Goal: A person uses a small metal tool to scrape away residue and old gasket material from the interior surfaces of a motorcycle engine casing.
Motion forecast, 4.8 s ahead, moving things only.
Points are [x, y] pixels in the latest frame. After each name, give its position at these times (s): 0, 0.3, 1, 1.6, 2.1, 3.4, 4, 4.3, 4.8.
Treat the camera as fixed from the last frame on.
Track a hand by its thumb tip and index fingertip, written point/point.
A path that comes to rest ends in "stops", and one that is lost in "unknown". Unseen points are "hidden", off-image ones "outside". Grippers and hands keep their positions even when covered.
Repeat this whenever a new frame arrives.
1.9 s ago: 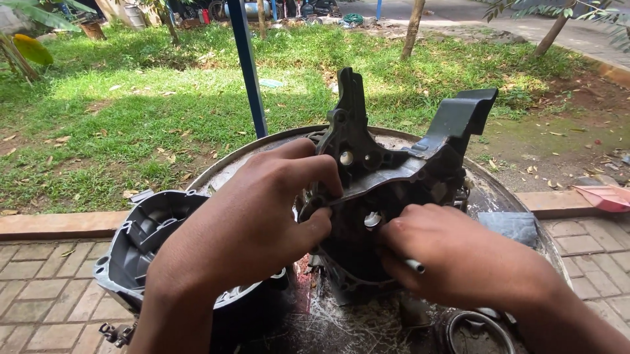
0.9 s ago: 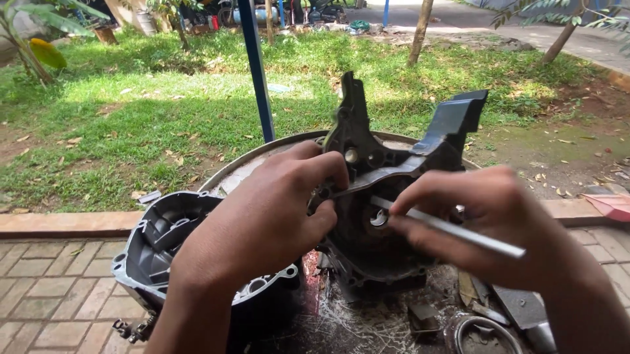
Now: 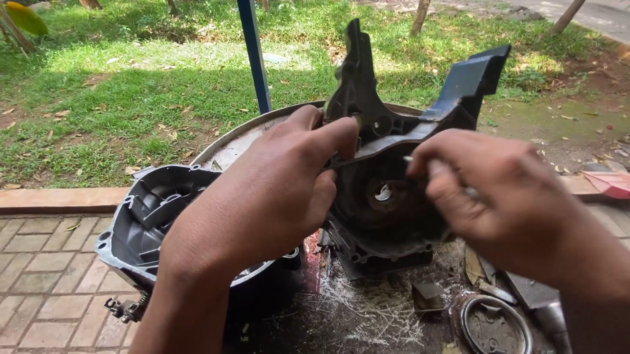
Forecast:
dark engine casing half with two mounting arms: [396, 159] [390, 160] [386, 162] [377, 157] [385, 159] [392, 161] [392, 155] [374, 159] [369, 161]
thin silver metal scraper: [453, 183] [422, 208] [410, 182] [400, 162] hidden [448, 176] [387, 232] [395, 237] [398, 214]
left hand: [324, 178]/[342, 170] [322, 178]/[339, 168] [314, 179]/[336, 174] [324, 178]/[338, 173] [325, 172]/[344, 167] [334, 181]/[342, 170] [326, 177]/[346, 168] [302, 186]/[328, 172] [311, 184]/[328, 178]
right hand: [431, 175]/[417, 179] [393, 197]/[392, 206] [383, 195]/[383, 197] [406, 176]/[398, 165] [416, 173]/[407, 172] [409, 157]/[407, 159] [357, 203]/[376, 214] [358, 219]/[383, 226] [367, 182]/[383, 201]

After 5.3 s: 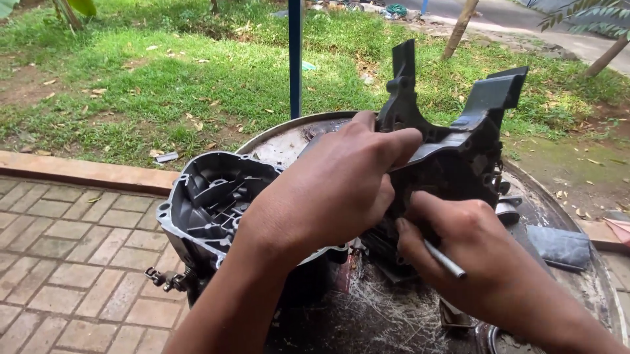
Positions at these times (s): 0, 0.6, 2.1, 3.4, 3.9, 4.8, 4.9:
dark engine casing half with two mounting arms: [433, 169] [444, 169] [440, 172] [457, 170] [444, 172] [453, 174] [452, 174]
thin silver metal scraper: [435, 252] [439, 239] [465, 236] [453, 245] [449, 244] [490, 226] [505, 222]
left hand: [370, 178]/[391, 175] [382, 190]/[394, 180] [388, 200]/[396, 187] [398, 190]/[410, 178] [392, 185]/[408, 176] [399, 197]/[409, 185] [399, 196]/[409, 184]
right hand: [397, 232]/[424, 246] [408, 212]/[432, 229] [428, 210]/[444, 226] [417, 215]/[447, 232] [415, 218]/[439, 235] [438, 207]/[462, 226] [451, 200]/[474, 227]

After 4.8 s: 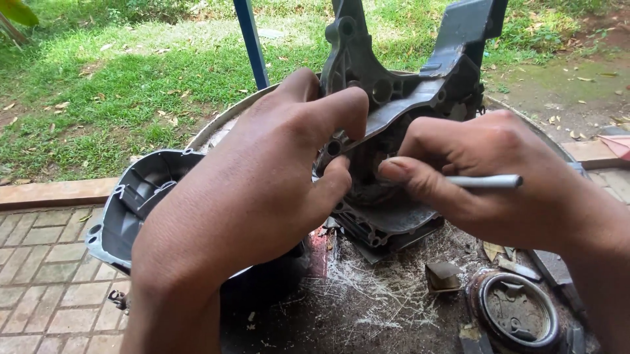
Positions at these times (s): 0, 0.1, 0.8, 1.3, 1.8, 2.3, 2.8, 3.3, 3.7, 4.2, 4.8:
dark engine casing half with two mounting arms: [399, 128] [398, 127] [390, 124] [376, 124] [382, 122] [388, 123] [386, 124] [389, 123] stops
thin silver metal scraper: [455, 181] [469, 175] [474, 174] [463, 185] [467, 175] [465, 172] [470, 189] [464, 184] [454, 198] [478, 166] [495, 140]
left hand: [340, 168]/[350, 151] [340, 166]/[351, 149] [330, 160]/[341, 145] [309, 157]/[331, 142] [319, 155]/[337, 142] [322, 156]/[342, 145] [326, 157]/[338, 146] [326, 157]/[345, 143] [330, 157]/[338, 145] [329, 157]/[343, 147] [329, 155]/[346, 142]
right hand: [393, 169]/[425, 186] [402, 160]/[437, 185] [380, 174]/[387, 171] [378, 189]/[397, 194] [395, 186]/[420, 187] [392, 191]/[418, 191] [377, 189]/[401, 195] [372, 173]/[387, 180] [372, 196]/[404, 200] [405, 194]/[427, 197] [419, 148]/[429, 159]

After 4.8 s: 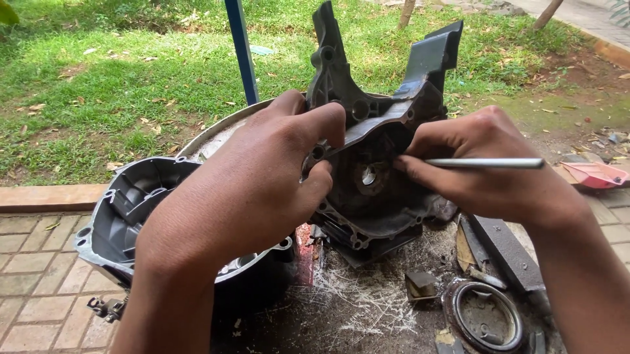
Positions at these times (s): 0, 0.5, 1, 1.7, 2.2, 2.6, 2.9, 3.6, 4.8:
thin silver metal scraper: [468, 162] [466, 157] [462, 161] [459, 158] [464, 158] [465, 167] [468, 164] [479, 147] [476, 150]
left hand: [324, 169]/[339, 158] [326, 169]/[342, 160] [327, 165]/[336, 158] [322, 168]/[337, 161] [326, 163]/[336, 146] [323, 165]/[328, 157] [321, 167]/[324, 160] [321, 173]/[333, 162] [330, 165]/[339, 158]
right hand: [402, 166]/[411, 176] [397, 176]/[391, 180] [390, 172]/[394, 181] [389, 175]/[384, 182] [394, 173]/[390, 173] [407, 173]/[386, 168] [406, 174]/[383, 176] [416, 159]/[398, 165] [417, 155]/[398, 160]

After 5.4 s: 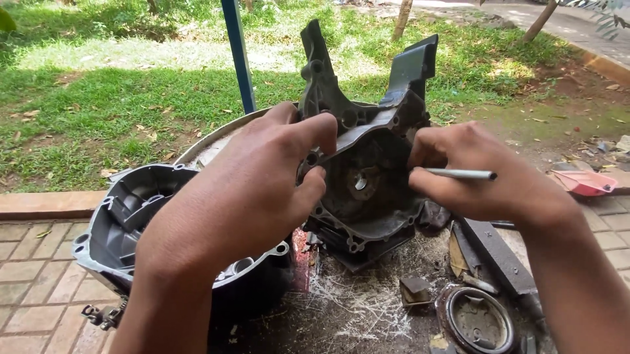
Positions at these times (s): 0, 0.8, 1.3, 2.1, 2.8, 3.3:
dark engine casing half with two mounting arms: [368, 152] [373, 151] [361, 148] [363, 150] [368, 161] [370, 172]
thin silver metal scraper: [453, 173] [446, 176] [468, 164] [417, 184] [383, 333] [383, 333]
small dark piece of sandpaper: hidden hidden hidden hidden [469, 349] [448, 282]
left hand: [328, 174]/[334, 163] [325, 178]/[326, 168] [320, 172]/[324, 162] [327, 171]/[336, 153] [329, 180]/[337, 128] [328, 188]/[335, 175]
right hand: [408, 179]/[412, 187] [409, 189]/[425, 210] [417, 162]/[413, 170] [385, 169]/[373, 144] outside [456, 312]/[434, 253]

